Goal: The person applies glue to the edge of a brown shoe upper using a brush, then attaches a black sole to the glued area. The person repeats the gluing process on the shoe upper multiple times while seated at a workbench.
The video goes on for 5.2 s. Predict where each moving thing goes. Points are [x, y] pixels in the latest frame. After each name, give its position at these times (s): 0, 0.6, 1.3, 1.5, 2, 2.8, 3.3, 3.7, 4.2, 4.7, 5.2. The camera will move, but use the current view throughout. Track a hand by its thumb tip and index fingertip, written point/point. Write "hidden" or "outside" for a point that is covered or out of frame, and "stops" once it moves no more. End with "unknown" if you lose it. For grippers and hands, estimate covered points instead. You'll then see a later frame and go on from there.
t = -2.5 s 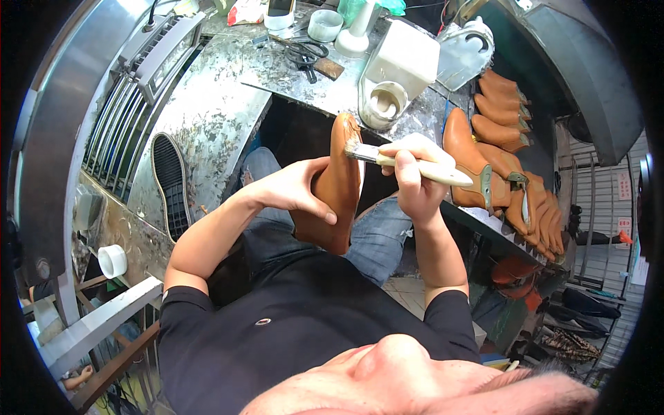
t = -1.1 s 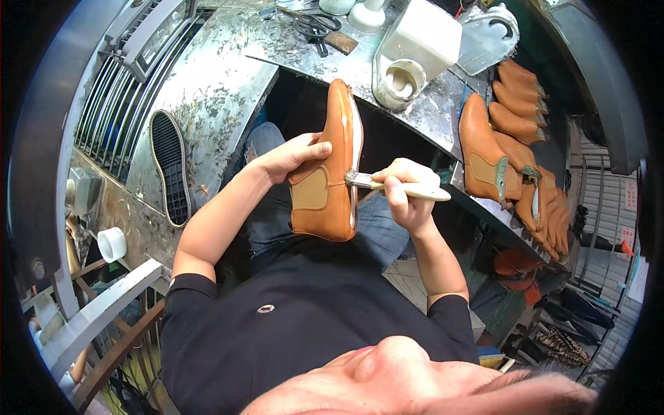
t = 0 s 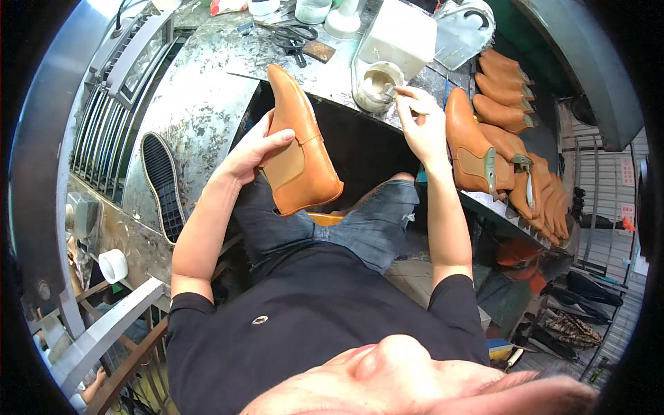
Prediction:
brown leather boot upper: [299, 150] [299, 148] [303, 156] [301, 154] [292, 150] [203, 108] [195, 94] [206, 98] [329, 150] [297, 179] [353, 161]
glue brush with cream handle: [409, 101] [423, 107] [374, 134] [374, 148] [389, 178] [421, 117] [418, 112] stops
black rubber sole: [163, 187] [163, 187] [163, 187] [163, 187] [163, 187] [163, 187] [163, 187] [147, 203] [173, 201] [204, 185] [242, 224]
left hand: [293, 133]/[294, 110] [299, 130]/[301, 104] [297, 132]/[309, 109] [292, 127]/[307, 113] [278, 118]/[298, 117] [207, 100]/[187, 81] [158, 105]/[145, 106] [144, 136]/[142, 137] [140, 155]/[175, 134] [180, 149]/[245, 123] [216, 163]/[250, 163]
right hand: [401, 103]/[398, 95] [422, 104]/[415, 101] [366, 127]/[355, 134] [363, 141]/[353, 148] [374, 175]/[368, 182] [409, 115]/[432, 101] [181, 163]/[211, 98] [214, 103]/[227, 80] [360, 182]/[349, 152] [330, 227]/[344, 190] [366, 203]/[387, 167]

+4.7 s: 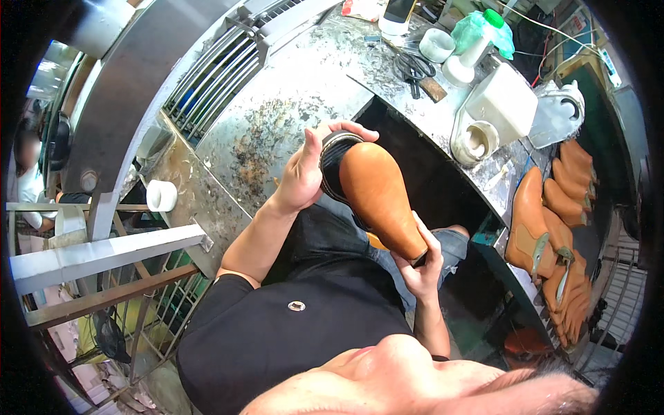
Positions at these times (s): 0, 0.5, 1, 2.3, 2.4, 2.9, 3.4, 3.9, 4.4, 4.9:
brown leather boot upper: [382, 197] [430, 201] [439, 213] [347, 206] [346, 206] [344, 210] [335, 205] [313, 201] [300, 189] [283, 175]
black rubber sole: [334, 168] [322, 216] [315, 225] [278, 181] [278, 180] [280, 174] [268, 175] [229, 177] [204, 167] [234, 175]
left hand: [304, 125]/[365, 130] [314, 151]/[345, 165] [298, 165]/[332, 171] [262, 161]/[301, 155] [264, 163]/[302, 158] [266, 175]/[303, 168] [302, 193]/[289, 162] [291, 175]/[270, 155] [252, 146]/[260, 137] [233, 144]/[249, 136]
right hand: [391, 251]/[419, 224] [427, 243]/[456, 218] [434, 254]/[465, 229] [372, 255]/[387, 225] [371, 257]/[387, 227] [367, 258]/[386, 231] [364, 248]/[380, 221] [349, 245]/[358, 214] [384, 201]/[377, 171] [340, 221]/[333, 167]

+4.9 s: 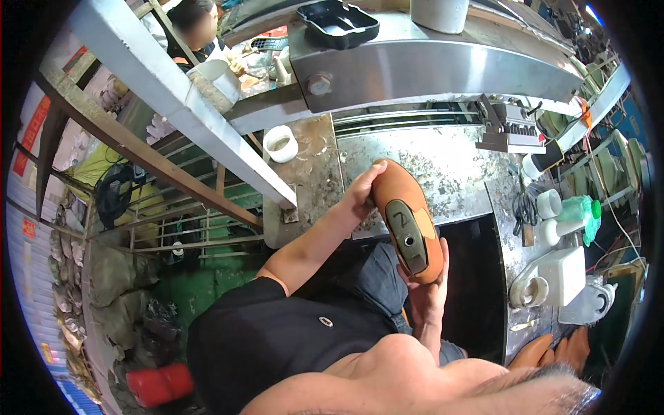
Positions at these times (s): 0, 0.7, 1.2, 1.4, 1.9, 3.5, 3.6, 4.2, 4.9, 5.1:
brown leather boot upper: [407, 220] [393, 220] [387, 222] [383, 227] [401, 237] [479, 304] [479, 305] [474, 304] [486, 306] [485, 305]
black rubber sole: [408, 200] [426, 242] [417, 244] [413, 245] [434, 246] [473, 281] [472, 282] [480, 277] [491, 286] [490, 285]
left hand: [382, 164]/[394, 168] [400, 173]/[406, 170] [392, 161]/[407, 174] [388, 154]/[407, 171] [405, 151]/[423, 167] [491, 269]/[504, 252] [491, 268]/[503, 251] [491, 257]/[498, 252] [493, 279]/[504, 259] [493, 277]/[503, 257]
right hand: [435, 285]/[443, 242] [397, 272]/[434, 227] [389, 282]/[428, 233] [382, 288]/[425, 240] [391, 310]/[427, 262] [463, 337]/[484, 324] [463, 336]/[485, 324] [459, 334]/[484, 325] [478, 330]/[486, 317] [478, 329]/[486, 317]

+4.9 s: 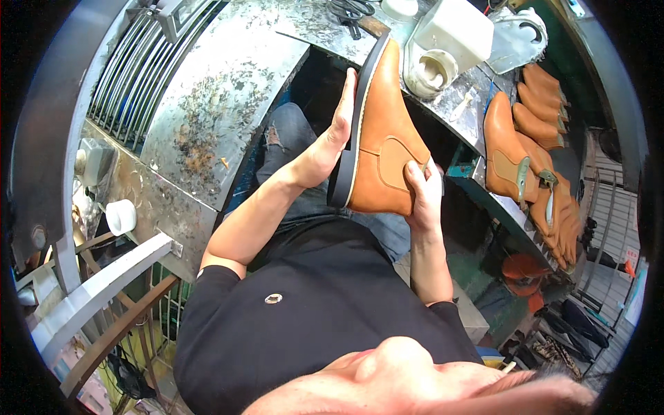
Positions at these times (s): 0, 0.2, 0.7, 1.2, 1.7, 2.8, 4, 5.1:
brown leather boot upper: [386, 137] [385, 137] [383, 130] [386, 131] [352, 146] [355, 147] [357, 146] [356, 135]
glue brush with cream handle: [462, 108] [462, 108] [462, 108] [462, 108] [462, 108] [464, 97] [437, 127] [433, 147]
black rubber sole: [354, 124] [354, 123] [349, 111] [197, 126] stops
left hand: [347, 117]/[354, 75] [347, 113]/[352, 76] [351, 108]/[350, 69] [178, 114]/[160, 96] [344, 189]/[359, 114] [348, 150]/[353, 135] [352, 147]/[361, 138] [350, 136]/[364, 125]
right hand: [407, 163]/[406, 140] [406, 162]/[406, 139] [406, 149]/[402, 130] [422, 159]/[399, 134] [401, 154]/[396, 140] [458, 93]/[457, 86] [431, 118]/[418, 119] [429, 136]/[415, 139]

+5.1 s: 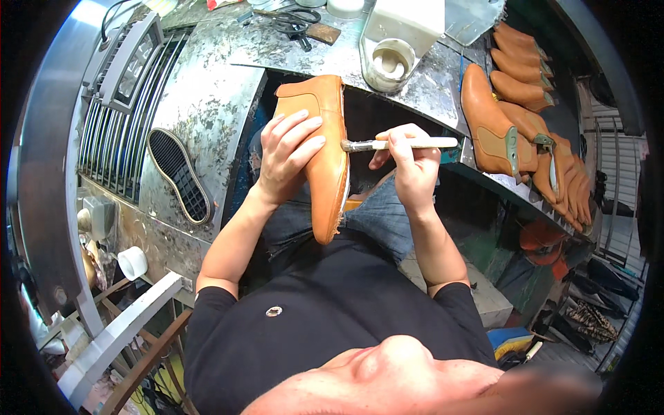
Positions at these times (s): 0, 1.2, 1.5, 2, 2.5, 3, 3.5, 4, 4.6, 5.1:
brown leather boot upper: [320, 150] [310, 144] [308, 131] [317, 177] [311, 180] [239, 138] [146, 107] [147, 98] [147, 82] [147, 82]
glue brush with cream handle: [398, 144] [404, 176] [440, 131] [418, 80] [405, 100] [408, 124] [415, 146] [415, 172] [522, 128] [446, 149]
brown leather boot upper: [488, 124] [488, 124] [488, 124] [488, 124] [488, 124] [488, 124] [488, 124] [488, 124] [489, 121] [356, 156]
left hand: [317, 152]/[322, 140] [304, 141]/[319, 115] [329, 164]/[315, 103] [333, 172]/[328, 117] [329, 165]/[331, 122] [266, 130]/[256, 84] [134, 94]/[119, 91] [130, 110]/[118, 102] [334, 153]/[342, 123] [345, 154]/[354, 142]
right hand: [391, 134]/[379, 140] [401, 167]/[390, 164] [443, 123]/[426, 120] [409, 72]/[395, 76] [397, 92]/[384, 95] [407, 118]/[395, 119] [415, 139]/[405, 140] [409, 173]/[404, 168] [499, 133]/[517, 120] [433, 149]/[429, 139]

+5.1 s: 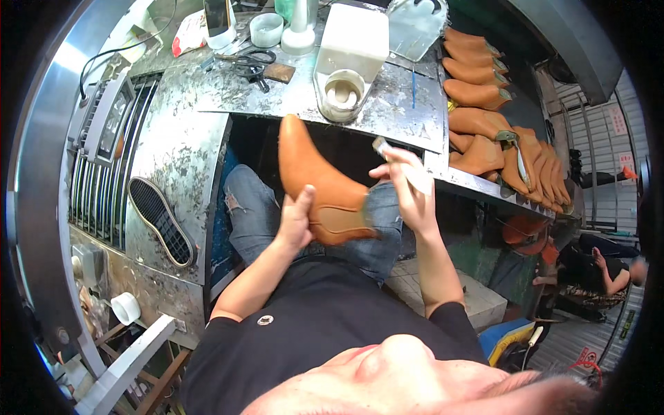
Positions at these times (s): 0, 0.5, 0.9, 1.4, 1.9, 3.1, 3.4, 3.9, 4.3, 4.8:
glue brush with cream handle: [403, 166] [364, 102] [380, 112] [376, 140] [364, 150] [373, 183] [374, 191] [375, 196] [376, 193] [374, 176]
brown leather boot upper: [322, 187] [255, 199] [261, 199] [297, 195] [298, 188] [295, 173] [298, 172] [304, 175] [309, 176] [318, 186]
left hand: [309, 187]/[318, 174] [214, 212]/[245, 173] [288, 214]/[276, 183] [297, 193]/[298, 178] [293, 184]/[300, 171] [272, 179]/[290, 143] [275, 177]/[288, 140] [300, 173]/[294, 136] [318, 195]/[305, 146] [322, 228]/[325, 183]
right hand: [391, 169]/[386, 159] [361, 103]/[358, 97] [372, 114]/[369, 105] [378, 135]/[361, 136] [362, 138]/[347, 148] [364, 173]/[350, 177] [366, 183]/[349, 185] [368, 190]/[351, 189] [364, 189]/[348, 185] [357, 169]/[346, 162]

